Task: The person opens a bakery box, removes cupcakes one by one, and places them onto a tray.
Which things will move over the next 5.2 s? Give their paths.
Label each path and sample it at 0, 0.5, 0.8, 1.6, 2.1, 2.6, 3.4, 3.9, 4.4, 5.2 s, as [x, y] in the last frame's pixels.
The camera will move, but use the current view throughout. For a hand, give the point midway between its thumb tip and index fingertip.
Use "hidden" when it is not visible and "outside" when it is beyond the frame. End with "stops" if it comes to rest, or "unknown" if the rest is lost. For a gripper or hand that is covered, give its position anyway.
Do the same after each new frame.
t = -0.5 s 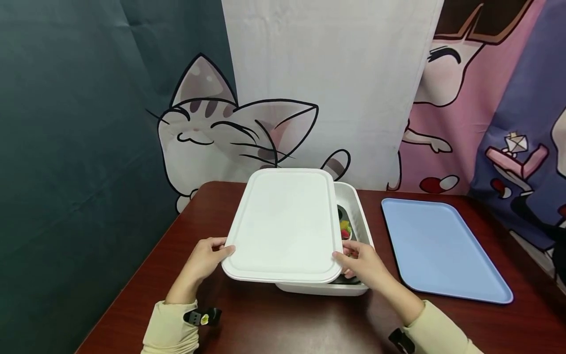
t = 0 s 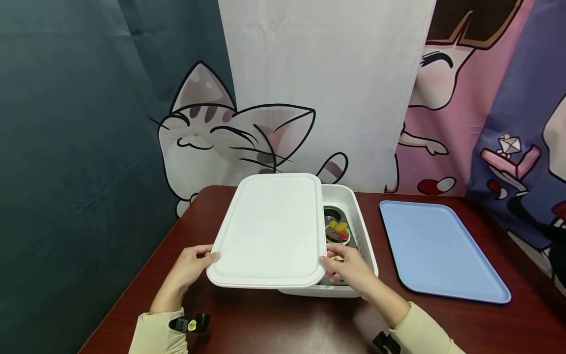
white rectangular box lid: [273, 227] [265, 228] [257, 229] [228, 239] [219, 239] [214, 241] [213, 249] [214, 250] stops
left hand: [216, 252] [205, 253] [196, 255] [164, 269] [157, 269] [154, 268] [153, 271] [155, 269] [143, 251] [209, 236]
right hand: [319, 254] [310, 254] [298, 257] [266, 265] [252, 266] [242, 271] [236, 282] [238, 281] [223, 290] [255, 272]

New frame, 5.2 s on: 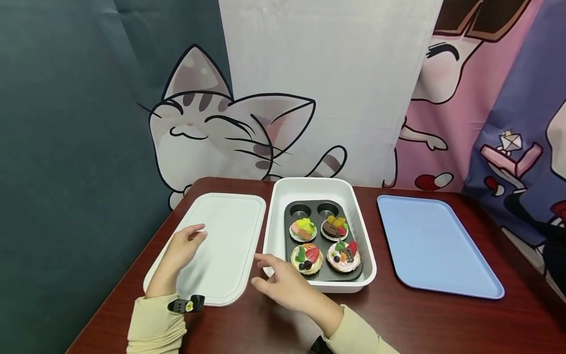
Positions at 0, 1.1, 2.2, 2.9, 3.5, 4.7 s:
pink cupcake with strawberry and chocolate: [343, 257] [343, 257] [339, 257] [341, 246] [349, 247] [370, 241]
left hand: [203, 230] [264, 249] stops
right hand: [251, 269] [305, 239] [331, 256] [331, 244] [340, 244] [363, 236]

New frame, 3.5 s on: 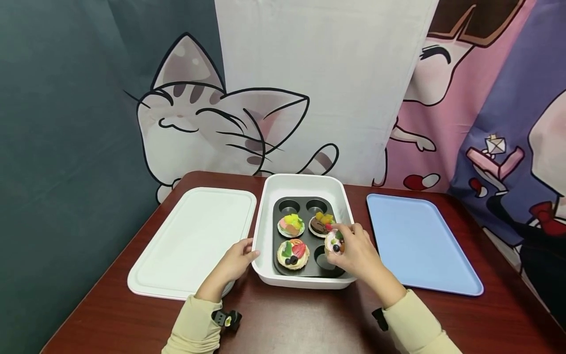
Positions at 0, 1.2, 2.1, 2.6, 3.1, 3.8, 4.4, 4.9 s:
pink cupcake with strawberry and chocolate: [339, 244] [359, 238] [382, 243] [392, 246] [402, 249] [416, 253] [429, 257] [440, 262]
right hand: [330, 241] [353, 234] [376, 237] [388, 241] [399, 244] [413, 250] [427, 253] [440, 256]

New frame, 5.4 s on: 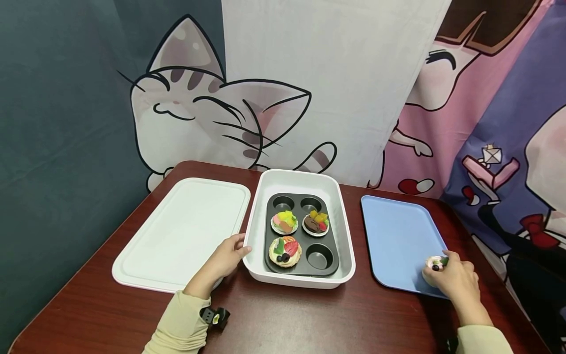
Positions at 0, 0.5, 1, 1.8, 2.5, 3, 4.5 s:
right hand: [440, 262] [444, 252] [432, 239] [402, 236] [385, 234] [376, 234] [328, 238]

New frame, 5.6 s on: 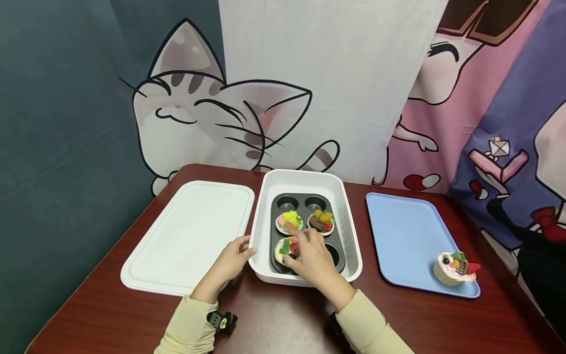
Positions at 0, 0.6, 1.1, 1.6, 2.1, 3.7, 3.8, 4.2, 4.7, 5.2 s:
cream cupcake with strawberry slices and blueberries: [289, 251] [289, 251] [289, 250] [286, 240] [298, 243] [333, 240] [335, 240] [349, 237] [361, 236] [371, 238]
right hand: [285, 242] [279, 252] [282, 252] [280, 243] [289, 243] [327, 239] [330, 239] [343, 237] [356, 235] [367, 236]

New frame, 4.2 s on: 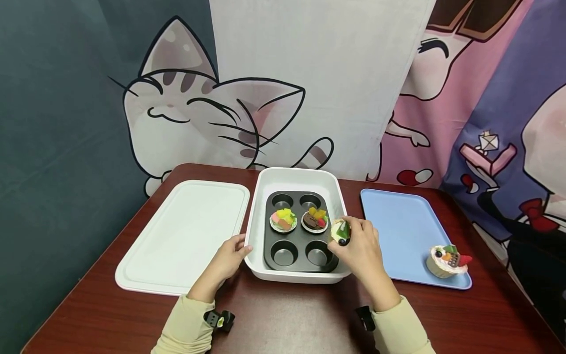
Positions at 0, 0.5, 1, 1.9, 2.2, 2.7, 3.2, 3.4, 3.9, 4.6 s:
cream cupcake with strawberry slices and blueberries: [344, 233] [355, 232] [365, 233] [382, 239] [386, 241] [390, 245] [395, 248] [398, 249] [397, 254] [397, 254]
right hand: [338, 233] [350, 230] [361, 231] [380, 234] [383, 237] [388, 240] [393, 244] [395, 245] [398, 233] [391, 229]

